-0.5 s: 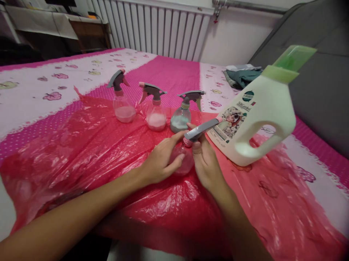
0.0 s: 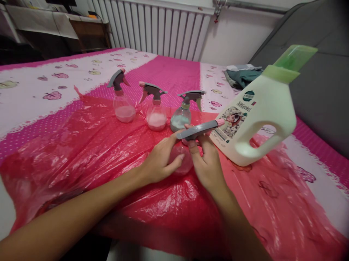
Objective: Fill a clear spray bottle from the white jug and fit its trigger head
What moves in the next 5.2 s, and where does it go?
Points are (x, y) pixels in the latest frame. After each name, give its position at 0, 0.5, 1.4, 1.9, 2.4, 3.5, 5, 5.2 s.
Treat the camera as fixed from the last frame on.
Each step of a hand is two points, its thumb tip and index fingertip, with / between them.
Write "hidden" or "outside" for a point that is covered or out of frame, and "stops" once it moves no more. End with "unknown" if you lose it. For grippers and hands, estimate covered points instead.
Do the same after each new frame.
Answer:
grey and pink trigger head: (197, 131) (194, 129) (195, 130) (195, 130) (194, 127) (188, 137) (194, 133) (194, 134)
left hand: (183, 157)/(190, 131) (186, 162)/(188, 135) (186, 160)/(190, 137) (186, 160)/(190, 138) (186, 157)/(177, 121) (185, 160)/(192, 133) stops
right hand: (188, 139)/(182, 129) (188, 140)/(186, 133) (205, 136)/(191, 135) (213, 130)/(213, 126) (208, 134)/(210, 138) (188, 146)/(193, 126) (194, 143)/(192, 125) (192, 143)/(194, 125)

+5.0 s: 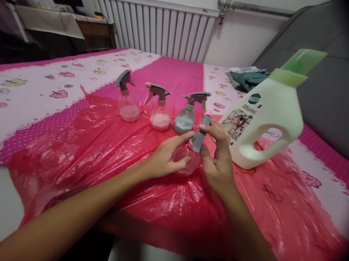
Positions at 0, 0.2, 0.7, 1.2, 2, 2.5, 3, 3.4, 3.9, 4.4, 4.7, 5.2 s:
grey and pink trigger head: (201, 133) (201, 134) (204, 133) (203, 132) (204, 139) (205, 139) (203, 142) (198, 145) (197, 145) (196, 136) (201, 133) (204, 132)
left hand: (189, 159)/(198, 132) (188, 160)/(199, 133) (190, 158)/(197, 135) (190, 158)/(194, 136) (191, 161)/(197, 136) (190, 160)/(198, 136) (191, 162)/(198, 134) (193, 164)/(205, 137) (193, 164)/(203, 147) (195, 164)/(206, 142) (192, 162)/(199, 147) (193, 162)/(199, 146)
right hand: (200, 144)/(199, 126) (199, 144)/(201, 126) (201, 143)/(198, 123) (226, 144)/(227, 125) (227, 156)/(214, 137) (216, 146)/(213, 139) (209, 150)/(206, 142) (197, 151)/(197, 141) (211, 143)/(195, 135) (196, 147)/(196, 121) (191, 147)/(200, 120) (196, 146)/(212, 117)

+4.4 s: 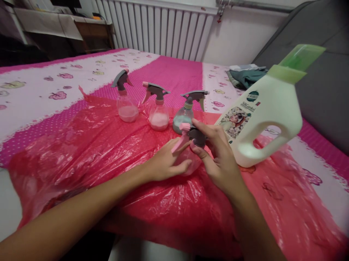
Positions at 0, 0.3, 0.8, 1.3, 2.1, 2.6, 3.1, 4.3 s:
grey and pink trigger head: (193, 135) (198, 131) (201, 131) (204, 136) (201, 130) (203, 133) (205, 134) (205, 135)
left hand: (193, 163)/(203, 141) (190, 161)/(197, 146) (191, 161)/(198, 145) (190, 161)/(199, 148) (188, 158)/(198, 133) (187, 158)/(196, 133) (189, 159)/(199, 136) (187, 160)/(191, 131)
right hand: (194, 146)/(192, 120) (188, 146)/(197, 119) (193, 146)/(208, 115) (190, 144)/(202, 122) (191, 142)/(215, 115) (189, 141)/(207, 150) (200, 143)/(214, 118) (191, 142)/(193, 135)

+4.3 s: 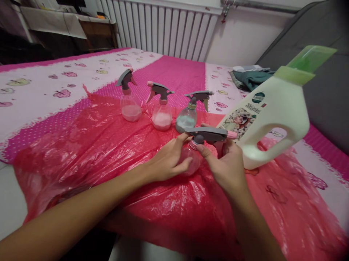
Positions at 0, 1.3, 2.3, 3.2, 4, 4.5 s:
clear pink spray bottle: (191, 159) (191, 160) (192, 160) (190, 159) (190, 156) (186, 150)
grey and pink trigger head: (210, 136) (212, 140) (208, 139) (205, 141) (202, 137) (197, 132)
left hand: (191, 160)/(195, 131) (193, 161)/(200, 134) (193, 159)/(202, 136) (198, 174)/(194, 124) (199, 172)/(192, 122) (191, 170)/(187, 123)
right hand: (196, 142)/(198, 135) (203, 150)/(198, 138) (195, 145)/(200, 127) (193, 149)/(195, 134) (189, 144)/(191, 139) (199, 144)/(192, 142)

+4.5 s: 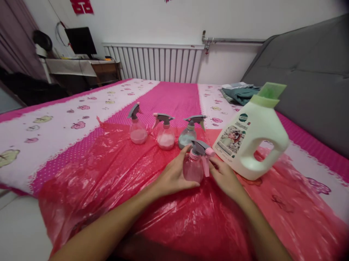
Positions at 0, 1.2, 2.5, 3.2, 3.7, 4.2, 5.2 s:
clear pink spray bottle: (193, 168) (120, 138) (130, 140) stops
grey and pink trigger head: (200, 149) (114, 121) (119, 119) stops
left hand: (199, 186)/(191, 143) (129, 142)/(115, 130) (210, 151)/(213, 80) (196, 146)/(197, 94) (192, 139)/(184, 102) (187, 145)/(186, 101) (183, 169)/(184, 174)
right hand: (203, 161)/(197, 159) (197, 174)/(193, 173) (221, 163)/(293, 116) unknown

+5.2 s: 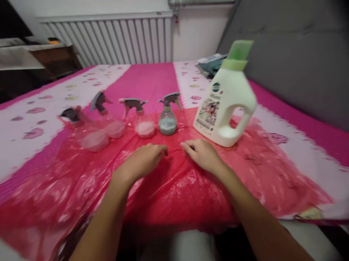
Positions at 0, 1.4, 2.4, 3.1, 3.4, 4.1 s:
white detergent jug with green cap: (226, 101) (174, 123) (150, 139) (157, 135) (158, 134) (160, 137)
left hand: (162, 155)/(166, 159) (86, 102)/(120, 88) (99, 96)/(77, 88) (119, 114)/(78, 71) (125, 129)/(84, 65) unknown
right hand: (180, 142)/(188, 154) (220, 131)/(215, 131) (182, 140)/(185, 136) (187, 137)/(187, 134) stops

